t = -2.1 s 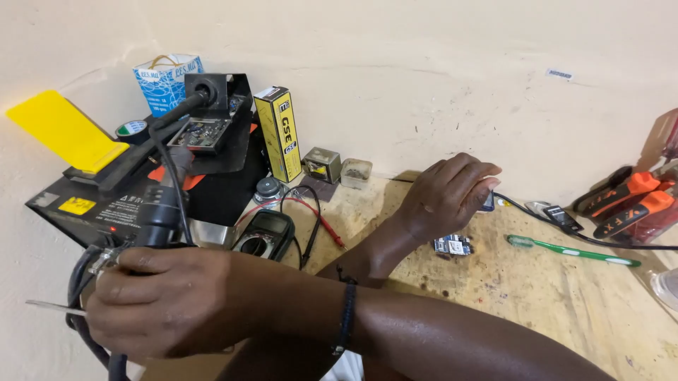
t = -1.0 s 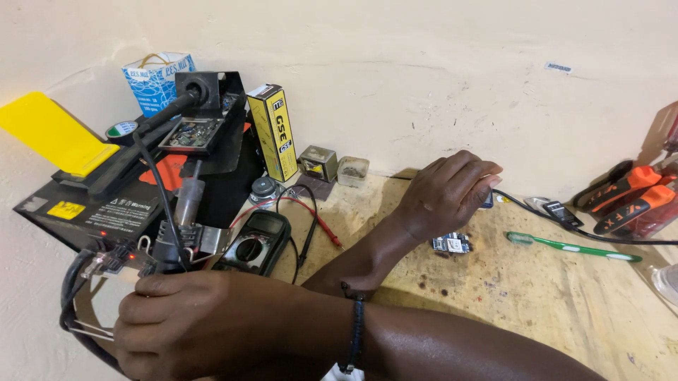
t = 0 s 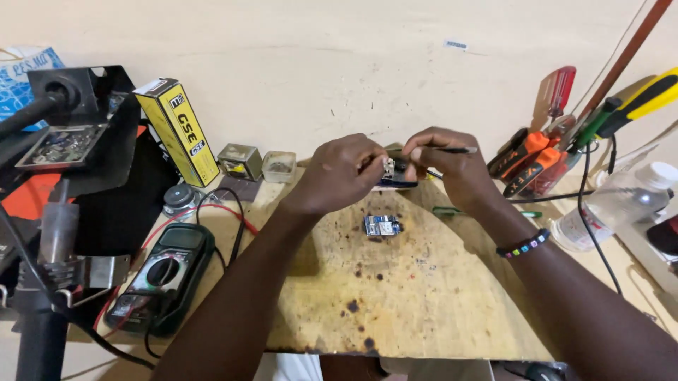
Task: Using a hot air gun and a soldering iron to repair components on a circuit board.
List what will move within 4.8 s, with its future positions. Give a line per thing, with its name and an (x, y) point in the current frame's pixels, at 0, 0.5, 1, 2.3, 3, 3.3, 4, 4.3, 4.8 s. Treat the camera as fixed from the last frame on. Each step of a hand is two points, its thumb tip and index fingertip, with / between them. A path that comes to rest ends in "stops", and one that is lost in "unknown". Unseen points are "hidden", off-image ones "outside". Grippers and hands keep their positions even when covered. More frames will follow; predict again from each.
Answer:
metal tweezers: (445, 150) (375, 187) (375, 189) (395, 180) (387, 193) stops
left hand: (382, 160)/(383, 161) (366, 143)/(373, 146) (369, 150)/(372, 156) (376, 215)/(373, 214) (379, 219)/(378, 208) stops
right hand: (412, 157)/(402, 150) (390, 210)/(377, 200) (398, 221)/(376, 198) (386, 200)/(382, 195) (376, 206)/(365, 200) (381, 200)/(366, 194) (380, 204)/(367, 199) (376, 206)/(367, 204) (379, 207)/(365, 205)

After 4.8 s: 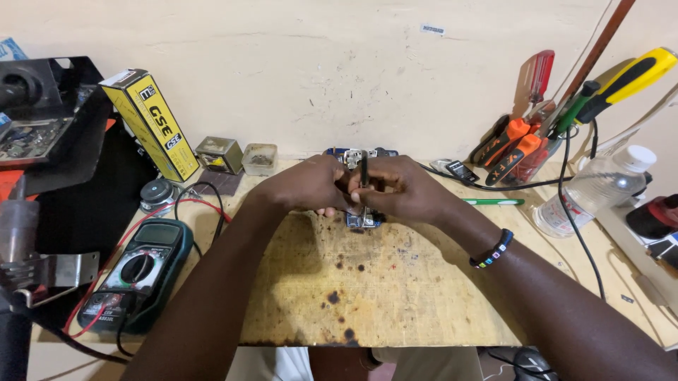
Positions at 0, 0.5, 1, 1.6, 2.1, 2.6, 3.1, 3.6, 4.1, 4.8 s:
metal tweezers: (364, 182) (369, 174) (371, 190) (361, 209) (358, 211) (358, 209) (363, 199) (375, 163) (376, 158) (399, 160)
small blue circuit board: (363, 220) (363, 221) (355, 220) (351, 222) (350, 223) (351, 223) (353, 222) stops
small square metal shield: (368, 220) (368, 220) (368, 220) hidden hidden hidden hidden (366, 183) (362, 176) (355, 185)
left hand: (355, 208)/(357, 199) (359, 208)/(358, 199) (346, 210)/(342, 210) (346, 212)/(337, 217) (345, 213)/(338, 219) (346, 211)/(340, 218) (345, 213)/(340, 215) (356, 179)/(360, 191) (359, 171)/(361, 179) (347, 179)/(348, 187)
right hand: (357, 197)/(343, 195) (359, 185)/(347, 187) (375, 201)/(362, 198) (355, 222)/(370, 215) (353, 222)/(368, 218) (357, 224)/(365, 214) (365, 222)/(368, 213) (371, 182)/(373, 184) (367, 173)/(370, 178) (398, 184)/(401, 186)

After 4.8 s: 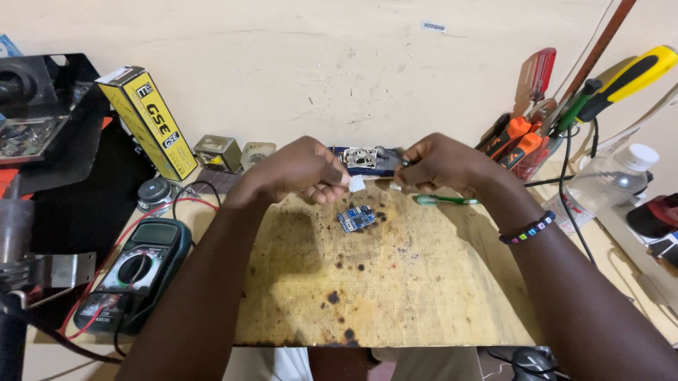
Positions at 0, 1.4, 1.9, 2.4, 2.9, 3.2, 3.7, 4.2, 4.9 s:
metal tweezers: (400, 159) hidden hidden hidden hidden hidden hidden (404, 197) (404, 197)
small square metal shield: (356, 183) (351, 190) (358, 178) (364, 183) (362, 188) (361, 187) (369, 188) (382, 198) (382, 198)
left hand: (348, 178)/(348, 186) (338, 186)/(344, 197) (347, 179)/(353, 192) (350, 184)/(355, 196) (353, 185)/(354, 197) (351, 183)/(352, 194) (349, 182)/(347, 194) (362, 178)/(329, 184) (358, 164)/(337, 184)
right hand: (399, 183)/(402, 185) (385, 189)/(367, 165) (365, 185)/(357, 173) (368, 189)/(360, 179) (366, 190)/(360, 178) (373, 192)/(358, 177) (377, 201)/(370, 186) (371, 151)/(371, 151) (127, 203)/(132, 201)

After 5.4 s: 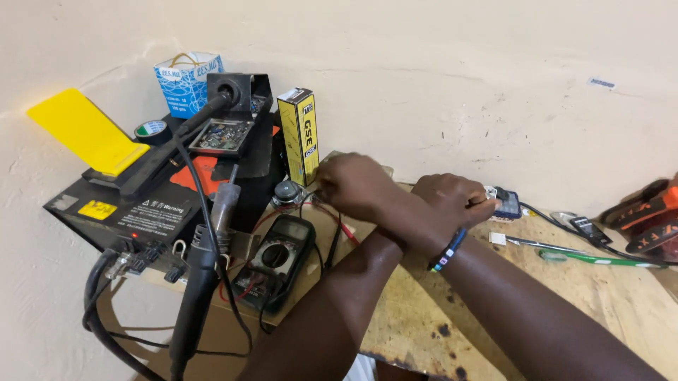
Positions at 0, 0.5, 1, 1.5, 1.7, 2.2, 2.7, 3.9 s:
black soldering iron: (208, 110) (213, 110) (187, 133) (407, 114) (561, 101) (541, 171) (537, 176) (551, 197)
left hand: (493, 201)/(464, 216) (486, 200)/(466, 207) (470, 184)/(451, 193) (473, 195)/(445, 198) (392, 172)/(391, 176) (323, 172)/(318, 176) (327, 165)/(321, 172) (474, 239)/(473, 238)
right hand: (321, 192)/(319, 183) (239, 83)/(220, 80) (211, 115)/(196, 132) unknown

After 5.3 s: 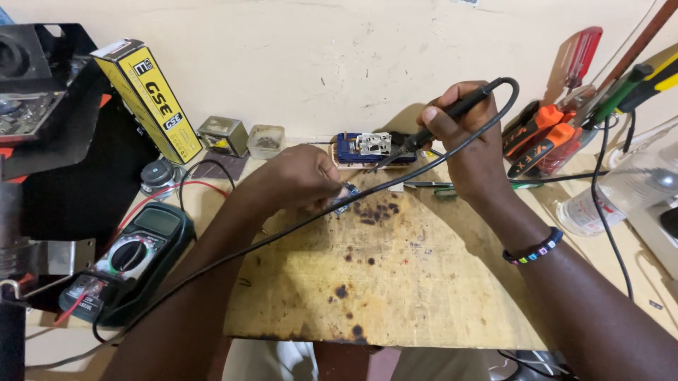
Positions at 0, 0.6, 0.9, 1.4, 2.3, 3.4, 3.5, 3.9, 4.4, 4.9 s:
small blue circuit board: (344, 198) (357, 187) (361, 190) (359, 201) stops
black soldering iron: (434, 128) (433, 123) (434, 123) (425, 130) (420, 116) (248, 119) (261, 121) (427, 111) (433, 131) (426, 136)
left hand: (337, 195)/(337, 195) (336, 167)/(341, 167) (351, 171)/(354, 170) (352, 179)/(350, 181) (310, 168)/(314, 168) (207, 102)/(212, 114) (211, 102)/(215, 114) (318, 155)/(327, 150) (342, 189)/(342, 189) (344, 193)/(348, 192)
right hand: (431, 107)/(446, 98) (431, 104)/(451, 98) (428, 102)/(451, 94) (424, 111)/(446, 104) (415, 100)/(439, 94) (219, 133)/(239, 126) (239, 137)/(253, 128) (409, 110)/(420, 100) (414, 132)/(426, 122) (407, 140)/(420, 130)

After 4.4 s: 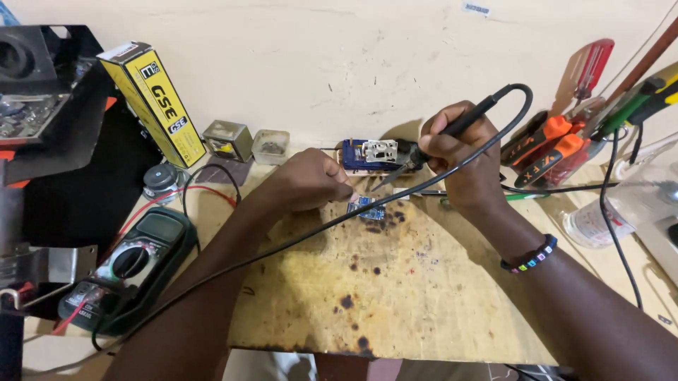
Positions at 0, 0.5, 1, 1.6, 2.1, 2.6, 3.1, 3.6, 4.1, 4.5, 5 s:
black soldering iron: (440, 139) (432, 143) (426, 148) stops
right hand: (420, 139)/(433, 130) (413, 147)/(426, 138) (407, 153)/(419, 143) stops

